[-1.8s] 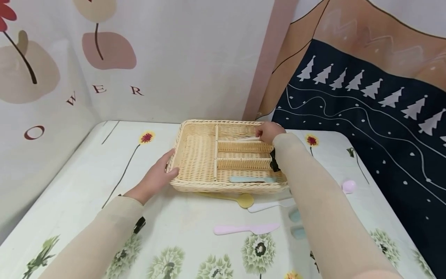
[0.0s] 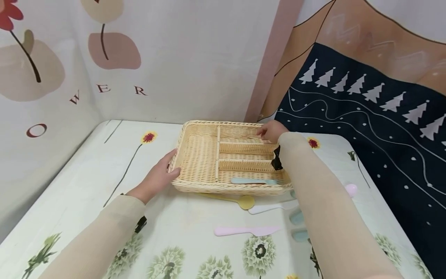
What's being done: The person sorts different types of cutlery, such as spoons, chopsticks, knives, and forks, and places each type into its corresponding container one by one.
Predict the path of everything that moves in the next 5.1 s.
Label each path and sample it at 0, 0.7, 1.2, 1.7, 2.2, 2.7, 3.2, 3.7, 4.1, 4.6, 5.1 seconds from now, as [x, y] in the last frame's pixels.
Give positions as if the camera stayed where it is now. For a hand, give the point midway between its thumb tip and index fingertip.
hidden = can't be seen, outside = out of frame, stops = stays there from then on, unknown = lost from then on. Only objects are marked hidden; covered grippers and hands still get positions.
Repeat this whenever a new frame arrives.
right hand: [254, 136] [259, 118] [262, 126] [257, 149] [247, 167] [236, 183] [229, 191] [225, 200] [221, 202] stops

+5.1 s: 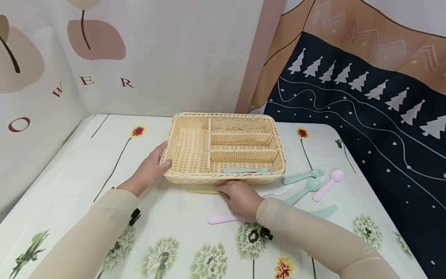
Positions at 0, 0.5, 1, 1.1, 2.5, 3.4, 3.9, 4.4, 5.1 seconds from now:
yellow long-handled spoon: [214, 192] [213, 195] [214, 197] [215, 198] [216, 203] [225, 181] [233, 157] [241, 139] [241, 124]
right hand: [213, 194] [213, 194] [214, 196] [214, 196] [218, 202] [224, 181] [233, 158] [242, 142] [245, 127]

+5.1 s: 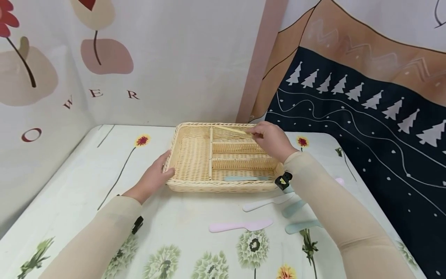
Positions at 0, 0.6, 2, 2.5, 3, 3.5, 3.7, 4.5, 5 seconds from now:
yellow long-handled spoon: [240, 132] [240, 129] [239, 133] [238, 137] [237, 140] [238, 141] [237, 141] [245, 139] [245, 139]
right hand: [245, 135] [242, 130] [244, 137] [244, 139] [243, 140] [243, 140] [243, 140] [241, 131] [252, 127]

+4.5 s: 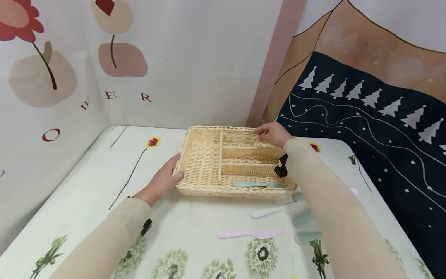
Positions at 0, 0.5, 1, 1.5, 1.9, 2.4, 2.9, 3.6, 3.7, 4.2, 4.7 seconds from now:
teal plastic spoon: [302, 219] [302, 219] [302, 219] [302, 219] [302, 219] [302, 219] [302, 219] [302, 219] [302, 219] [313, 213] [315, 212]
right hand: [251, 135] [263, 132] [277, 134] [293, 143] [294, 156] [300, 168] [301, 180] [299, 199] [300, 201] [303, 208] [306, 212]

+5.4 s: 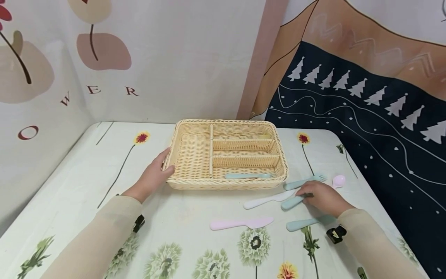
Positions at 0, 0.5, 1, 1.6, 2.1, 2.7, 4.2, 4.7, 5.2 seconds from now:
teal plastic spoon: [300, 198] [303, 190] [305, 177] [302, 157] [289, 142] [275, 131] [246, 124] [247, 130] [246, 134]
right hand: [294, 200] [297, 191] [299, 179] [296, 157] [284, 143] [270, 132] [243, 127] [244, 132] [244, 136]

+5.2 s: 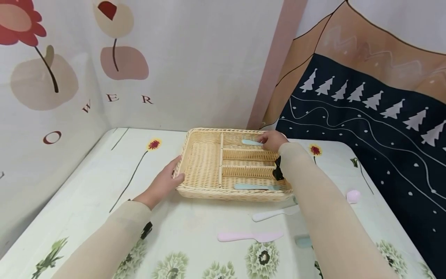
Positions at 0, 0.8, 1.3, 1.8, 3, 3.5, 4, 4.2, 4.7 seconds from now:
right hand: [254, 145] [253, 146] [255, 143] [261, 132] [314, 133] [324, 153] [329, 174] [330, 180] [333, 193]

